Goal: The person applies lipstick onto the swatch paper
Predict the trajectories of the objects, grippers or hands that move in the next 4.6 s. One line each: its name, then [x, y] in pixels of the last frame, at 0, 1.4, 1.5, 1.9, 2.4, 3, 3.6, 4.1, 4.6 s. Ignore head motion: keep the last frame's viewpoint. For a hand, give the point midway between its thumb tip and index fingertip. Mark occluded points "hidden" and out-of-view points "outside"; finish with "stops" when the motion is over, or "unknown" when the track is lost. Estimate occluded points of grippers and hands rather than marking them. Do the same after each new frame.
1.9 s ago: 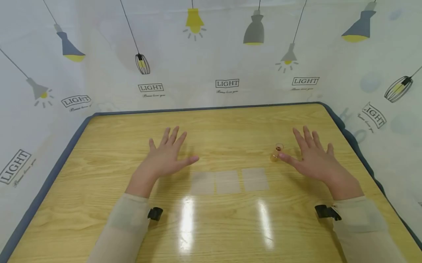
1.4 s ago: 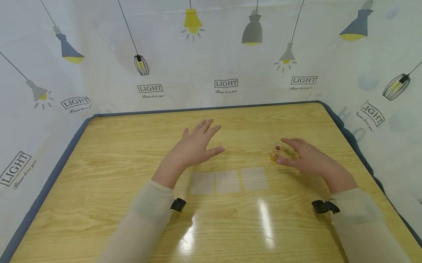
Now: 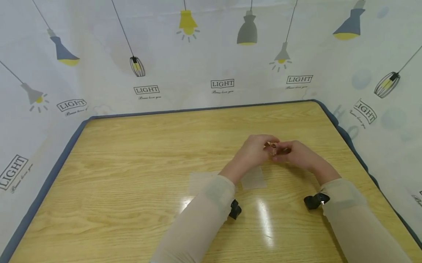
gold lipstick tube with red tip: [273, 150] [250, 150] [246, 152] [238, 162] [234, 168] [232, 165] [239, 160] [240, 158] [239, 156]
clear plastic lipstick cap: [270, 146] [239, 148] [235, 151] [226, 161] [221, 167] [219, 165] [212, 161] [206, 156] [188, 154]
left hand: [273, 144] [235, 146] [231, 149] [225, 159] [222, 166] [220, 163] [212, 160] [206, 153] [188, 147]
right hand: [269, 155] [250, 151] [246, 153] [236, 162] [232, 167] [231, 164] [237, 161] [240, 158] [240, 157]

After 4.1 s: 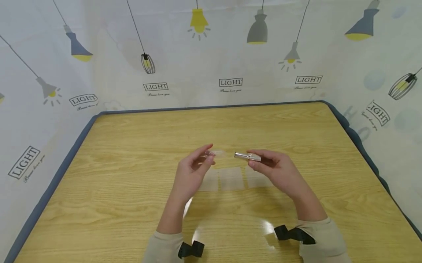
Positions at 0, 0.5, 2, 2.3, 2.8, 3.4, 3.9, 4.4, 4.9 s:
gold lipstick tube with red tip: [248, 156] [247, 154] [245, 156] [245, 156] [245, 156] [244, 154] [238, 159] [236, 161] [235, 162]
clear plastic lipstick cap: [214, 153] [197, 151] [181, 157] stops
left hand: [214, 150] [196, 145] [186, 154] [185, 154] [185, 152] [204, 147] [233, 155] stops
right hand: [247, 156] [248, 156] [247, 157] [247, 158] [246, 157] [246, 155] [240, 160] [237, 163] [236, 163]

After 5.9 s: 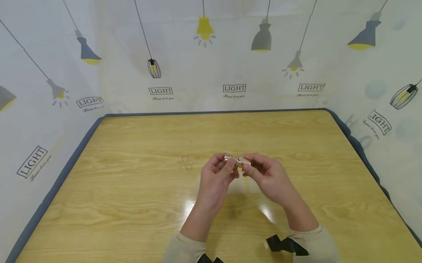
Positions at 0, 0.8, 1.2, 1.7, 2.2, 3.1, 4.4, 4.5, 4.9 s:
gold lipstick tube with red tip: [237, 161] [239, 161] [240, 163] [240, 164] [239, 163] [237, 162] [254, 154] [256, 155] [265, 169]
left hand: [233, 157] [233, 158] [233, 160] [234, 161] [233, 160] [234, 160] [239, 168] [241, 170] [248, 176]
right hand: [240, 162] [241, 162] [241, 163] [242, 164] [241, 163] [241, 162] [255, 153] [257, 154] [264, 167]

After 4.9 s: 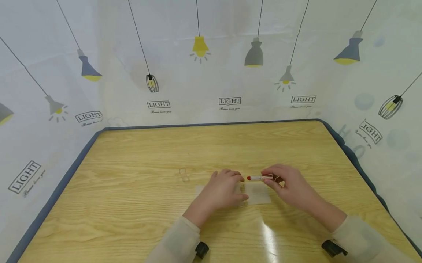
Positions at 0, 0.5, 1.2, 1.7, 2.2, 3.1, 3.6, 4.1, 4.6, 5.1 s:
gold lipstick tube with red tip: [261, 178] [263, 188] [259, 190] [259, 191] [260, 192] [275, 192] [276, 192] [276, 184] [264, 176] [244, 181]
left hand: [245, 186] [250, 187] [250, 194] [248, 194] [248, 194] [248, 194] [248, 194] [248, 189] [233, 184] [225, 190]
right hand: [260, 177] [260, 185] [257, 187] [257, 189] [258, 190] [273, 190] [274, 190] [273, 182] [263, 174] [246, 178]

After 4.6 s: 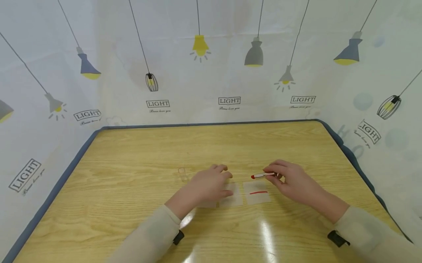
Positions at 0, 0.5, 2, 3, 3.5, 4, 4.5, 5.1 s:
gold lipstick tube with red tip: [263, 175] [244, 180] [229, 192] [241, 191] [247, 191] [247, 188] [247, 183] [246, 175]
left hand: [232, 183] [224, 190] [222, 194] [223, 194] [223, 194] [223, 194] [222, 193] [220, 190]
right hand: [263, 174] [245, 178] [229, 189] [242, 188] [247, 188] [247, 186] [247, 181] [246, 174]

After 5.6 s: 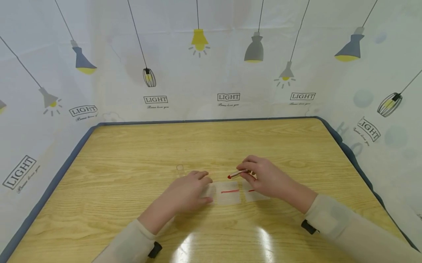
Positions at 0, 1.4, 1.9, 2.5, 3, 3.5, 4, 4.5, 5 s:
gold lipstick tube with red tip: [238, 173] [208, 186] [209, 189] [208, 190] [211, 186] [204, 188] [205, 190] [203, 191] [213, 190]
left hand: [213, 188] [200, 190] [197, 193] [196, 191] [199, 206] [200, 211] [199, 213] unknown
right hand: [238, 172] [210, 183] [210, 185] [210, 187] [211, 183] [206, 185] [205, 187] [204, 188] [213, 187]

